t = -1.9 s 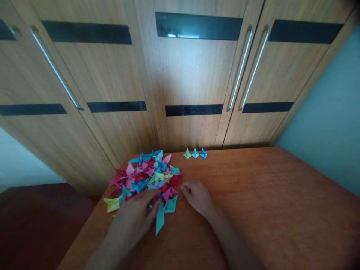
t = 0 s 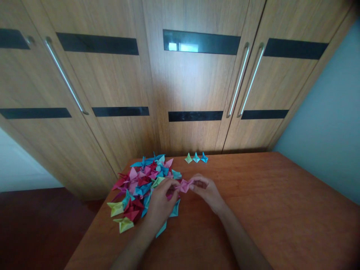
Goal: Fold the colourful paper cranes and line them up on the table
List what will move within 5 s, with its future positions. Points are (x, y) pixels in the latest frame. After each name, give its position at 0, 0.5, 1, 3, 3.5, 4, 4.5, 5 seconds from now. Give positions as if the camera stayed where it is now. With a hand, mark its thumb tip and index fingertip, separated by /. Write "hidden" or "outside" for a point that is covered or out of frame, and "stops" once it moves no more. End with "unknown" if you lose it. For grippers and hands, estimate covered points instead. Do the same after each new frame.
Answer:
light pink paper crane: (184, 185) (183, 187) (186, 186) hidden hidden (216, 159) stops
right hand: (191, 187)/(189, 184) (189, 187)/(188, 189) (194, 181)/(192, 183) (191, 189)/(189, 190) (190, 190)/(189, 191) (190, 190)/(189, 191) (189, 189)/(188, 193) (184, 198)/(182, 202)

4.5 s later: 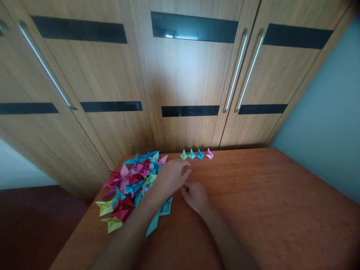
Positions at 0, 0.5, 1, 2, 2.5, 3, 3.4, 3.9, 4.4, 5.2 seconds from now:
light turquoise paper crane: (166, 207) (166, 207) (166, 207) (175, 188) (176, 189) (183, 181) (224, 157) (218, 155) (217, 154) (215, 154)
left hand: (188, 170)/(190, 169) (151, 227)/(155, 223) (145, 226)/(154, 217) (169, 189)/(171, 186) (169, 190)/(170, 185) (168, 189)/(171, 183) (189, 214)/(198, 210) (187, 209)/(195, 207) stops
right hand: (183, 187)/(181, 191) (176, 196)/(174, 200) (170, 205)/(168, 205) (182, 185)/(178, 187) (183, 186)/(181, 185) (191, 180)/(191, 180) (226, 162)/(226, 163) (219, 158)/(221, 159) (218, 157)/(220, 158) (215, 158)/(218, 160)

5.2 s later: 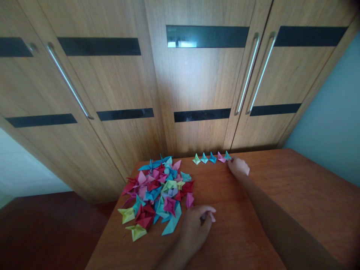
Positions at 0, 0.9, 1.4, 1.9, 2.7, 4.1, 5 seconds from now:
left hand: (209, 215)/(217, 214) (209, 215)/(217, 214) (209, 215)/(217, 214) (209, 216)/(218, 214) (209, 216)/(218, 214) (209, 217)/(218, 213) (165, 205)/(170, 204)
right hand: (229, 160)/(231, 162) (230, 161)/(234, 162) (227, 163)/(228, 163) (224, 162)/(227, 163) (229, 160)/(232, 161) (226, 172)/(227, 174) (220, 184)/(219, 187)

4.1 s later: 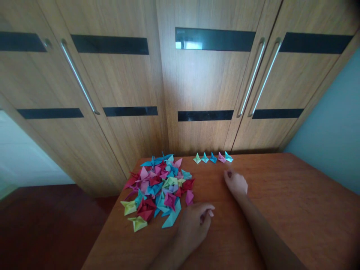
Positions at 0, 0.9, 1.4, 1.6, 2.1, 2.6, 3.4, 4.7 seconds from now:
magenta paper crane: (170, 200) (170, 200) (199, 184) (204, 186) (205, 194) (241, 161) (236, 156) (236, 157)
left hand: (208, 213)/(217, 210) (166, 199)/(170, 198) (192, 187)/(192, 189) (200, 189)/(200, 190) (199, 195)/(202, 198) (219, 219)/(222, 232) (215, 214)/(219, 226) (209, 211)/(214, 212)
right hand: (226, 172)/(227, 174) (219, 183)/(219, 186) (213, 184)/(210, 184) (210, 187)/(209, 188) (213, 189)/(213, 192) (242, 162)/(244, 164) (237, 160)/(240, 162) (235, 173)/(235, 173)

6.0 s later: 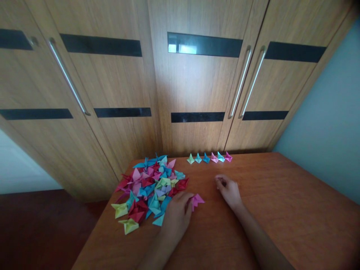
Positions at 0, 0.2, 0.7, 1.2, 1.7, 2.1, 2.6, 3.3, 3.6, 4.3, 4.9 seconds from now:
magenta paper crane: (196, 200) (194, 195) (194, 198) (232, 156) (237, 158) stops
red paper crane: hidden hidden hidden hidden hidden hidden hidden (151, 180) (163, 174) (211, 184) (245, 157)
left hand: (190, 201)/(196, 196) (191, 195)/(193, 192) (191, 193)/(194, 194) (203, 214)/(208, 217) (202, 214)/(209, 218) (203, 215)/(209, 220) (199, 211)/(206, 210) (145, 182)/(145, 179) (159, 176)/(158, 172) (206, 183)/(207, 180) (210, 196)/(215, 194)
right hand: (216, 179)/(214, 179) (208, 185)/(204, 182) (200, 196)/(197, 195) (238, 159)/(238, 160) (238, 161)/(241, 162) (237, 160)/(241, 162) (239, 167)/(239, 168) (239, 169)/(238, 170) (238, 169)/(237, 169) (216, 183)/(215, 183) (248, 161)/(250, 162)

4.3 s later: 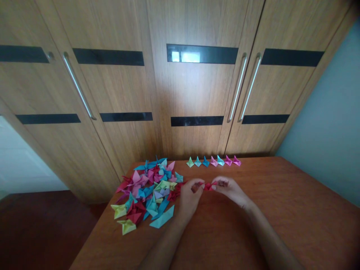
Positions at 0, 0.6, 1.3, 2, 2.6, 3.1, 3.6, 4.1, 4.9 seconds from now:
red paper crane: (208, 187) (245, 161) stops
blue paper crane: (145, 193) (145, 193) (145, 193) (145, 193) (145, 193) (146, 192) (146, 190) (197, 192) (207, 193)
left hand: (203, 186)/(205, 183) (207, 200)/(213, 198) (207, 199)/(213, 199) (207, 200)/(213, 198) (209, 205)/(216, 201) (154, 183)/(156, 178) (142, 190)/(144, 187) (189, 192)/(194, 190) (199, 197)/(200, 191)
right hand: (214, 186)/(213, 186) (249, 165)/(251, 166) (245, 164)/(249, 165) (247, 164)/(252, 165) (244, 174)/(243, 177) (239, 176)/(238, 179) (238, 175)/(237, 179) (211, 191)/(209, 187) (214, 190)/(213, 192)

